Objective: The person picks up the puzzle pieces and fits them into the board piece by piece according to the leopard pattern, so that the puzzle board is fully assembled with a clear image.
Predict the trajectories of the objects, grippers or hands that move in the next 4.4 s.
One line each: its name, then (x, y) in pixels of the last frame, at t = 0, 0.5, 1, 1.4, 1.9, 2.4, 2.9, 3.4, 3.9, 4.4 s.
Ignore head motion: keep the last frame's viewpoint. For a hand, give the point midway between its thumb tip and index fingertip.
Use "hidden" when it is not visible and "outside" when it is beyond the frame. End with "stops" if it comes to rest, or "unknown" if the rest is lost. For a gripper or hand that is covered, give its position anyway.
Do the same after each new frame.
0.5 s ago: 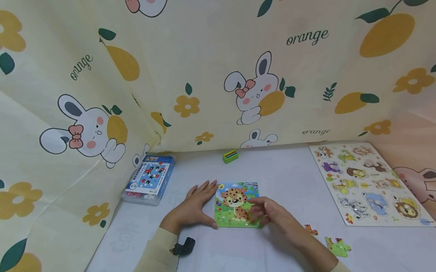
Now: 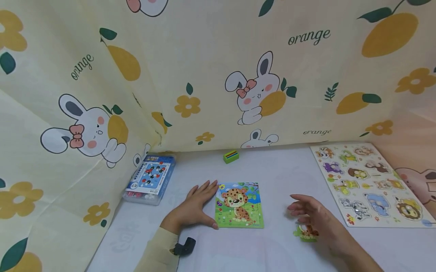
orange and green leopard body puzzle piece: (307, 233) (306, 233) (304, 228) (292, 217) (269, 215) (244, 213) (240, 216) stops
right hand: (305, 198) (301, 224) (300, 227) (293, 216) (271, 211) (247, 213) (242, 214) (243, 215) (261, 205) (305, 203)

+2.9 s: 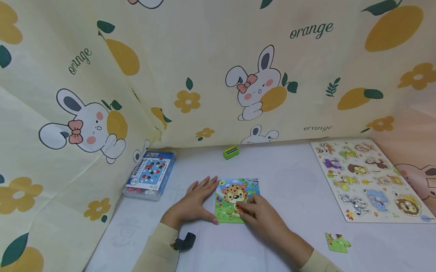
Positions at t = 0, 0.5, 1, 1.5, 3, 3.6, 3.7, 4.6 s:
green corner puzzle piece with brown patch: (337, 243) (337, 243) (337, 243) hidden (322, 233) (286, 210) (281, 209) (258, 211)
right hand: (242, 210) (242, 211) (261, 201) (305, 200) (321, 228) (289, 202) (285, 202) (255, 205)

